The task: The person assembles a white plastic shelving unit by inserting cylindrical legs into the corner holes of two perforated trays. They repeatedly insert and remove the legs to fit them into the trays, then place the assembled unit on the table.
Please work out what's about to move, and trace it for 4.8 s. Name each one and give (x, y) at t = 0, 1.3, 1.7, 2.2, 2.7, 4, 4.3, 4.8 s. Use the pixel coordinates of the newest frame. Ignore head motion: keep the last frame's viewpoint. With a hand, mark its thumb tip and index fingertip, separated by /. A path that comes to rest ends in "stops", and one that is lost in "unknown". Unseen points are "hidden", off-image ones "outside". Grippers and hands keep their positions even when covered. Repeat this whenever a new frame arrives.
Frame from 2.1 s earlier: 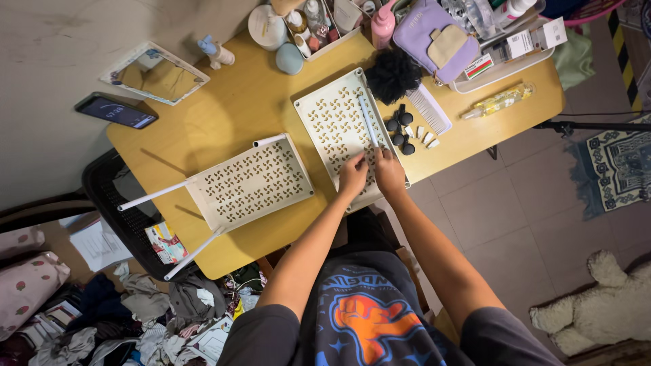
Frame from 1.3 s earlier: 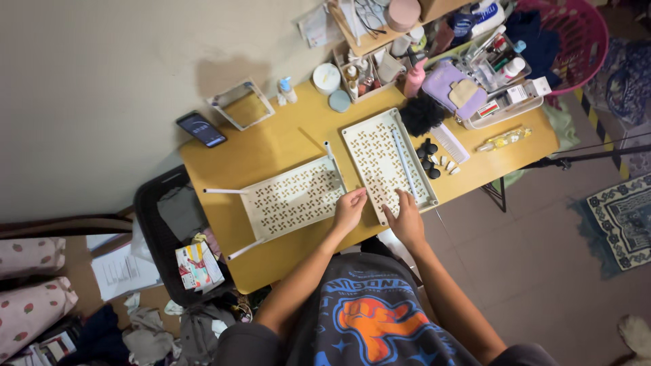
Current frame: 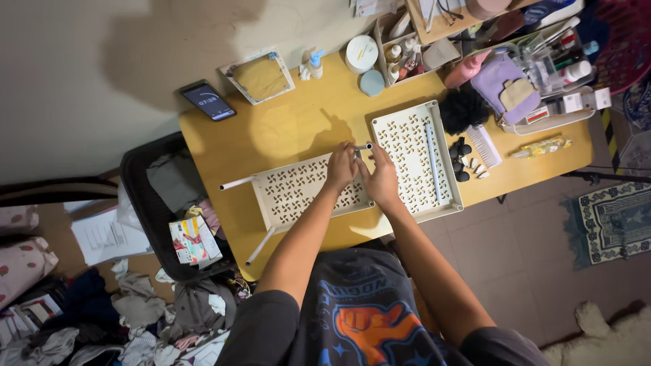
white cylindrical leg: (362, 147) (372, 168) (373, 167) (374, 165) (426, 163) (437, 159) (432, 157) (430, 156)
left hand: (356, 159)/(353, 143) (371, 162)/(367, 165) (368, 162)/(365, 157) (368, 165)/(365, 159) (382, 149)/(385, 145) (443, 177)/(441, 169) (436, 172)/(434, 168) (438, 171)/(433, 166)
right hand: (357, 161)/(368, 144) (363, 152)/(363, 168) (365, 159)/(357, 161) (360, 164)/(363, 167) (444, 172)/(427, 176) (455, 198)/(460, 189) (450, 188)/(450, 178) (446, 186)/(446, 183)

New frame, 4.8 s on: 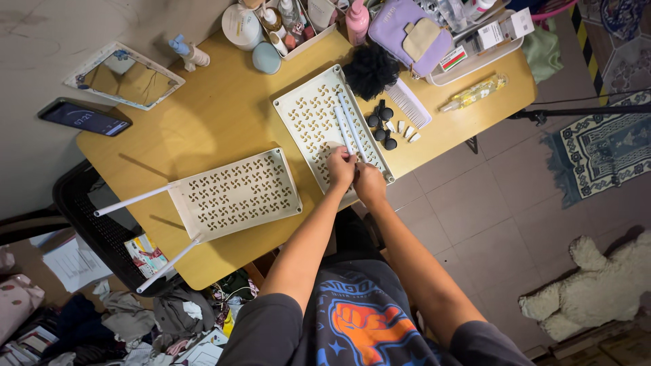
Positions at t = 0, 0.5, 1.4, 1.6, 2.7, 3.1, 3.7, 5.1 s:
white perforated tray: (236, 195) (236, 195) (232, 194) (235, 189) (243, 184) (229, 173) (216, 168) (211, 169)
white cylindrical leg: (168, 265) (168, 265) (168, 265) (168, 265) (168, 265) (168, 265) (168, 265) (254, 223)
left hand: (355, 156)/(349, 151) (345, 159)/(341, 156) (207, 196)/(210, 193) (200, 189)/(203, 185) (203, 199)/(204, 194) (200, 198)/(199, 193) (189, 187)/(182, 177) (253, 220)/(253, 210)
right hand: (357, 174)/(357, 170) (356, 177)/(357, 169) (255, 229)/(262, 225) (244, 228)/(252, 235) (260, 181)/(262, 186) (245, 159)/(246, 155) (242, 163)/(245, 156) (248, 244)/(251, 234)

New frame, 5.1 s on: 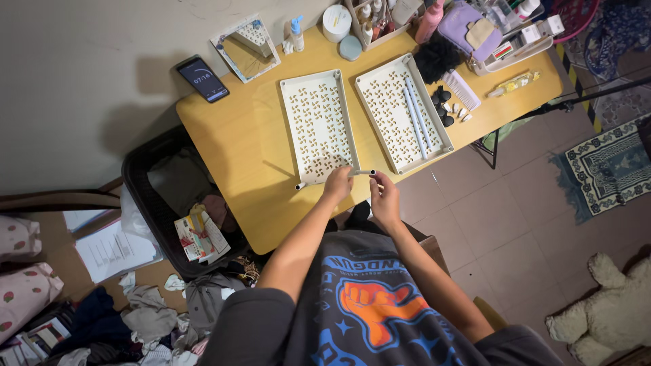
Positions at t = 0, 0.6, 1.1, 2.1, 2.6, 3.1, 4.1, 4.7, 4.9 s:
white cylindrical leg: (362, 173) (361, 173) (369, 180) (429, 178) (432, 159) (421, 137) (405, 120) stops
left hand: (351, 177)/(352, 168) (358, 177)/(357, 176) (363, 177)/(359, 181) (391, 165)/(400, 170) (425, 149)/(426, 146) (431, 140)/(429, 135) (418, 139)/(406, 133) (403, 159)/(398, 151) (396, 166)/(392, 160)
right hand: (372, 180)/(372, 174) (360, 185)/(365, 173) (360, 169)/(360, 186) (445, 181)/(427, 190) (450, 192)/(455, 169) (439, 166)/(440, 163) (420, 138)/(427, 134) (433, 156)/(448, 135) (430, 163)/(445, 141)

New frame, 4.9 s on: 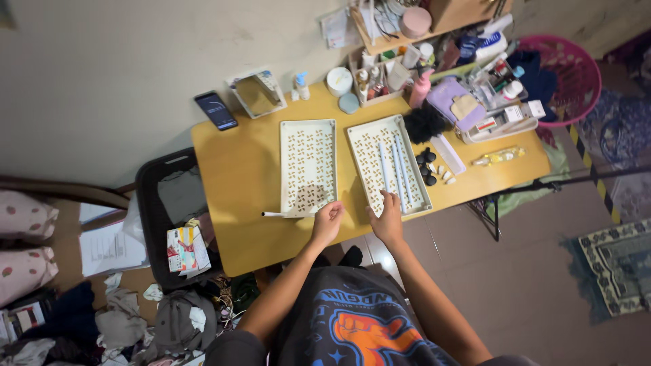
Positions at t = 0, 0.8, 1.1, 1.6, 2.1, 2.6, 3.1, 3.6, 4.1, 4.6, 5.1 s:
white cylindrical leg: (276, 215) (276, 215) (276, 215) (268, 222) (285, 227) (286, 229) (291, 231) (296, 235) (299, 235) (298, 237) (301, 241)
left hand: (343, 208)/(342, 203) (244, 207)/(246, 198) (249, 217)/(253, 207) (259, 226)/(263, 215) (278, 230)/(279, 215) (283, 228)/(282, 217) (290, 227)/(288, 230) (292, 229)/(290, 230) (291, 229)/(292, 230) (288, 224)/(290, 228) (288, 232)/(290, 234)
right hand: (368, 209)/(383, 191) (276, 230)/(282, 214) (243, 226)/(250, 208) (239, 221)/(246, 219) (257, 225)/(262, 220) (258, 225)/(264, 221) (267, 224)/(266, 223) (271, 223)/(272, 233) (272, 227)/(278, 236) (275, 222)/(272, 228) (278, 220)/(278, 235)

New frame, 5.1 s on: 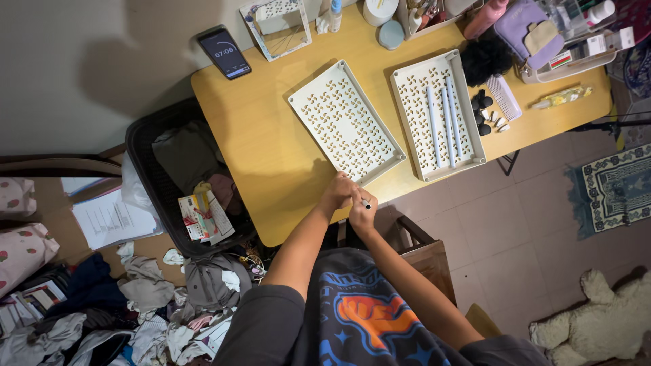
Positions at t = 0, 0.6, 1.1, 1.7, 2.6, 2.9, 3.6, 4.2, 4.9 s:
white cylindrical leg: (365, 203) (363, 204) (364, 204) (366, 201) (362, 208) (363, 205) (359, 210) (362, 206) (378, 182)
right hand: (355, 188)/(356, 204) (350, 206)/(358, 209) (354, 189)/(351, 202) (352, 201)/(356, 207) (349, 195)/(348, 204) (347, 193)/(347, 203) (349, 212)/(354, 213) (354, 188)/(346, 203) (363, 183)/(363, 189)

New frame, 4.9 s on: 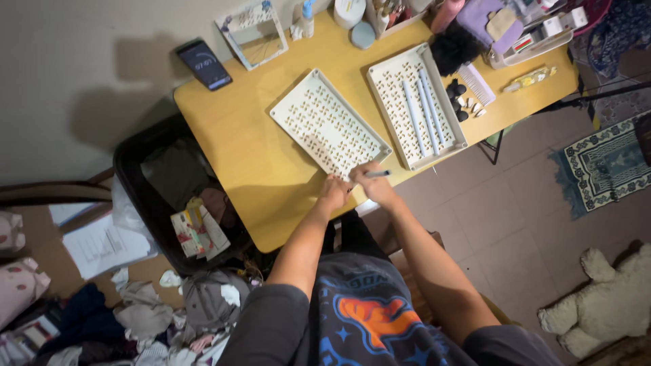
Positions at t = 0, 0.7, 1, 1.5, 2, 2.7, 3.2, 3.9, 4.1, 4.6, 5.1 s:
white perforated tray: (330, 128) (346, 122) (346, 122) (346, 122) (346, 122) (340, 126) (324, 135) (320, 152) (322, 147) (325, 148) (337, 145)
white cylindrical leg: (370, 175) (445, 158) (457, 137) (413, 111) (416, 115) (412, 122) stops
left hand: (349, 193)/(349, 191) (405, 176)/(402, 168) (456, 167)/(461, 155) (431, 125)/(422, 117) (420, 124)/(412, 118) (336, 151)/(320, 147) (299, 153)/(296, 148) (296, 138)/(302, 124) (304, 129)/(315, 119) (311, 129)/(318, 122) (379, 130)/(376, 121)
right hand: (355, 176)/(356, 181) (451, 173)/(447, 152) (469, 144)/(469, 128) (433, 106)/(432, 99) (418, 116)/(424, 107) (376, 126)/(381, 108) (363, 145)/(357, 131) (366, 157)/(364, 160) (363, 171)/(361, 172) (364, 170)/(362, 173) (432, 155)/(434, 150)

